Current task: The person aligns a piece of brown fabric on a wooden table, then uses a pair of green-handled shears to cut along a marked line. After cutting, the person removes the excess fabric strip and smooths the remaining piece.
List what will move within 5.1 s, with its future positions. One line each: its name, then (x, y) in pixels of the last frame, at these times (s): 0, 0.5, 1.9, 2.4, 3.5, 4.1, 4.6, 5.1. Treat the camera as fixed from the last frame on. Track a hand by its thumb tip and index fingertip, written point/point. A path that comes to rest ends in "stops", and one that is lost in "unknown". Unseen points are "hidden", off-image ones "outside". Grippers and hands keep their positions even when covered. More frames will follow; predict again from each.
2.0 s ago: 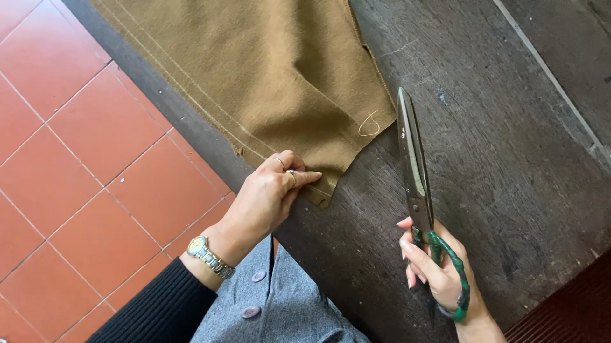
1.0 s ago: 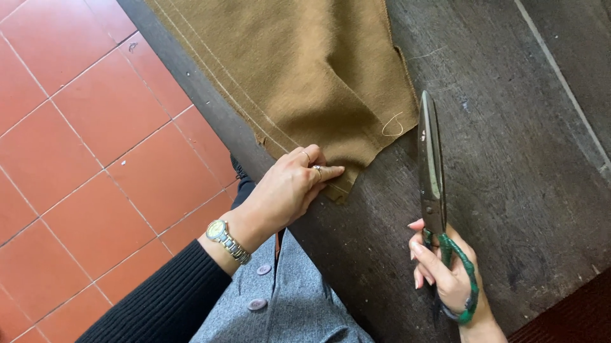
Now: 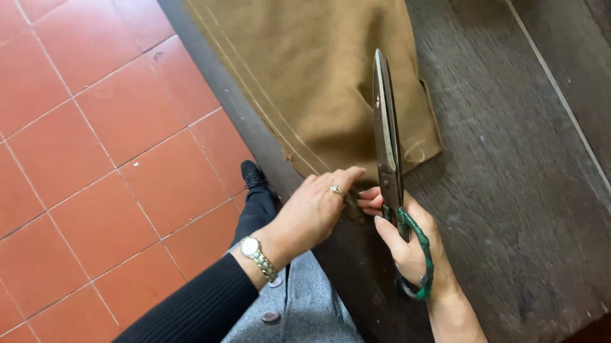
green-handled shears: (391, 181) (379, 182) (382, 190) stops
brown fabric piece: (315, 76) (308, 61) (306, 52) (308, 51) (302, 45) (304, 51) (311, 60) (317, 69)
left hand: (335, 203)/(360, 174) (234, 127)/(259, 109) (292, 124)/(316, 116) (260, 109)/(271, 109) (282, 148)/(299, 141) (288, 160)/(309, 146) (325, 227)/(327, 202) (334, 240)/(348, 215)
right hand: (376, 216)/(369, 206) (368, 213)/(356, 196) (366, 220)/(358, 215) (364, 220)/(355, 216) (365, 220)/(356, 207) (366, 221)/(354, 214) (367, 221)/(355, 207) (367, 219)/(354, 201)

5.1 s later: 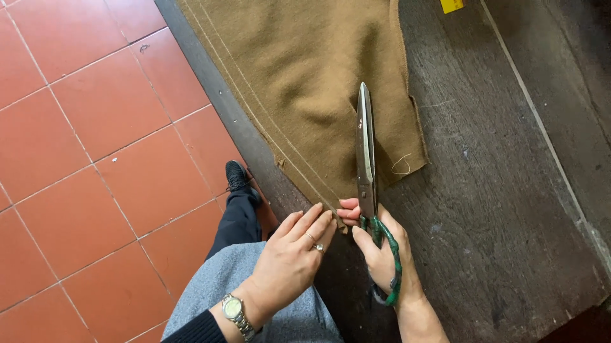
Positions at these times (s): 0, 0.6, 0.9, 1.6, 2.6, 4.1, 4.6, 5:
green-handled shears: (368, 194) (420, 286) (420, 284) (408, 270) (398, 262) (392, 261) stops
left hand: (322, 243)/(336, 219) (321, 243)/(337, 219) (317, 241)/(336, 221) (311, 236)/(327, 222) (310, 231)/(321, 228) (314, 208)/(320, 215) stops
right hand: (355, 224)/(343, 206) (448, 329)/(454, 330) (453, 332)/(446, 335) (432, 304)/(424, 308) (419, 297)/(409, 269) (404, 287)/(416, 302) (408, 289)/(397, 270) (403, 288)/(397, 285)

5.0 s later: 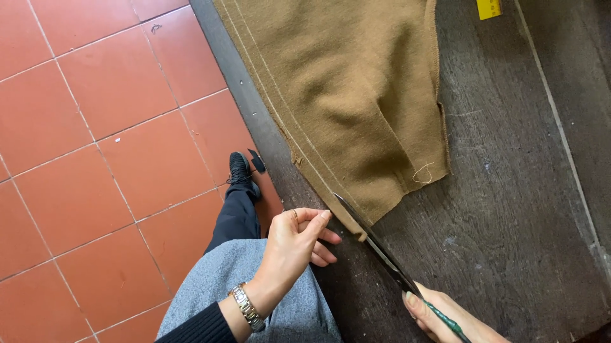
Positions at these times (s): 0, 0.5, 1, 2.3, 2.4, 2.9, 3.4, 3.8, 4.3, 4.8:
green-handled shears: (398, 269) (389, 256) (384, 257) (380, 258) (379, 256) (378, 255) (376, 253) (376, 254) (369, 244) (364, 237)
brown fabric piece: (339, 78) (339, 77) (334, 73) (332, 67) (332, 66) (330, 62) stops
left hand: (329, 211)/(332, 219) (328, 205)/(331, 217) (330, 184)/(330, 206) (325, 192)/(323, 205) (325, 193)/(323, 205) (324, 194)/(323, 205) (279, 146)/(277, 150) (290, 167)/(310, 143) (273, 155)/(291, 137) (272, 154)/(289, 138)
right hand: (411, 301)/(403, 297) (400, 286)/(389, 279) (399, 293)/(387, 258) (388, 279)/(384, 295) (386, 278)/(387, 295) (380, 272)/(391, 294) (380, 274)/(392, 293) (380, 269)/(391, 288) (375, 264)/(384, 289) (369, 257)/(379, 276)

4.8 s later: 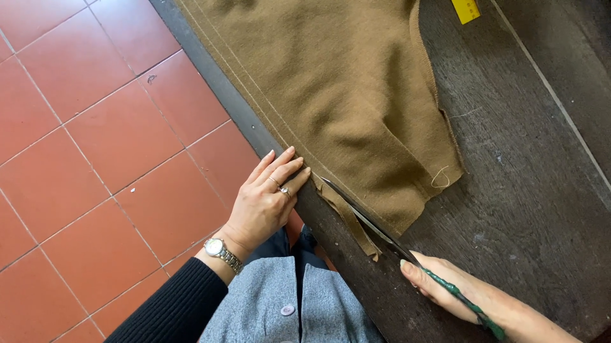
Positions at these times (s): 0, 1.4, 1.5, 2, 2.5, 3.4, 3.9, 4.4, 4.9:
green-handled shears: (397, 249) (395, 243) (390, 240) (382, 234) (385, 240) (368, 220) (366, 218) (355, 209) (355, 212)
left hand: (296, 188)/(309, 171) (290, 184)/(303, 173) (291, 183)/(302, 175) (291, 183)/(300, 177) (265, 164)/(290, 139) (270, 157)/(281, 137) (263, 155)/(279, 135) stops
right hand: (407, 269)/(420, 285) (401, 258)/(416, 284) (396, 253)/(411, 278) (388, 249)/(413, 274) (387, 250)/(412, 276) (372, 234)/(379, 265) (370, 225)/(384, 258) (355, 219)/(376, 248) (353, 228)/(362, 247)

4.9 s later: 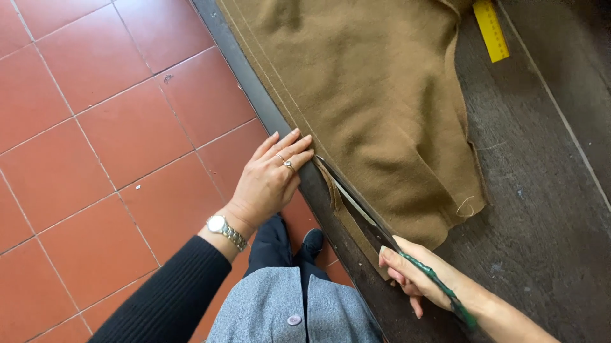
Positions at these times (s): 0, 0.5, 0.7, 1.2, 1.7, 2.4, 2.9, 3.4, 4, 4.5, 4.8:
green-handled shears: (382, 235) (377, 232) (374, 227) (367, 221) (361, 219) (363, 213) (361, 217) (358, 219) (349, 210) (346, 206) (345, 205)
brown fabric piece: (358, 110) (359, 101) (359, 102) (357, 96) (356, 94) (354, 85) (352, 67) (346, 57) (344, 51) stops
left hand: (293, 172)/(312, 152) (321, 165)/(321, 179) (317, 170)/(321, 182) (319, 168)/(321, 181) (318, 170)/(321, 180) (313, 147)/(311, 167) (312, 151)/(308, 167) stops
right hand: (380, 251)/(387, 270) (380, 240)/(384, 266) (379, 234)/(379, 262) (373, 222)/(374, 255) (366, 220)/(377, 253) (363, 215)/(380, 249) (363, 224)/(379, 254) (358, 230)/(373, 255) (352, 220)/(357, 250) (347, 213)/(352, 242) (344, 214)/(358, 241)

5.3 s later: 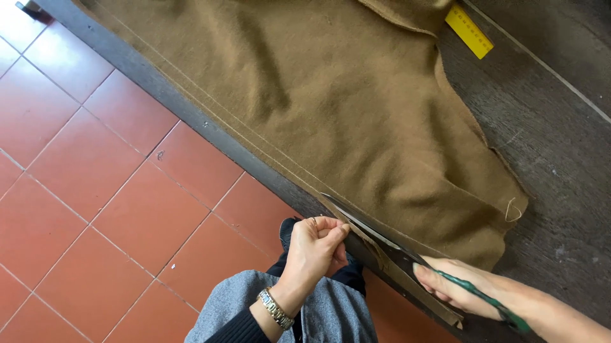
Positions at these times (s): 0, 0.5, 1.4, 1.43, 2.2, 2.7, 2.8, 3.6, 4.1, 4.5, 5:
green-handled shears: (406, 257) (380, 239) (378, 238) (377, 238) (368, 229) (363, 227) (363, 227) (362, 225) (337, 207) (345, 213) (350, 215)
brown fabric piece: (339, 112) (338, 112) (335, 110) (335, 110) (333, 109) (333, 108) (333, 108) (332, 105) (328, 103) (333, 104) (337, 105)
left hand: (346, 224)/(349, 237) (348, 223)/(348, 237) (327, 211)/(332, 220) (318, 204)/(322, 212) (295, 180)/(302, 193) (296, 185)/(298, 195) (296, 185)/(298, 195) (296, 186)/(298, 197) (291, 184)/(293, 194) (241, 131)/(265, 133) (244, 122)/(277, 119)
right hand: (415, 267)/(431, 288) (386, 249)/(389, 263) (378, 249)/(403, 267) (378, 250)/(403, 267) (370, 233)/(390, 262) (366, 235)/(385, 262) (367, 235)/(385, 261) (364, 232)/(380, 257) (338, 217)/(354, 241) (345, 225)/(360, 248) (352, 226)/(373, 246)

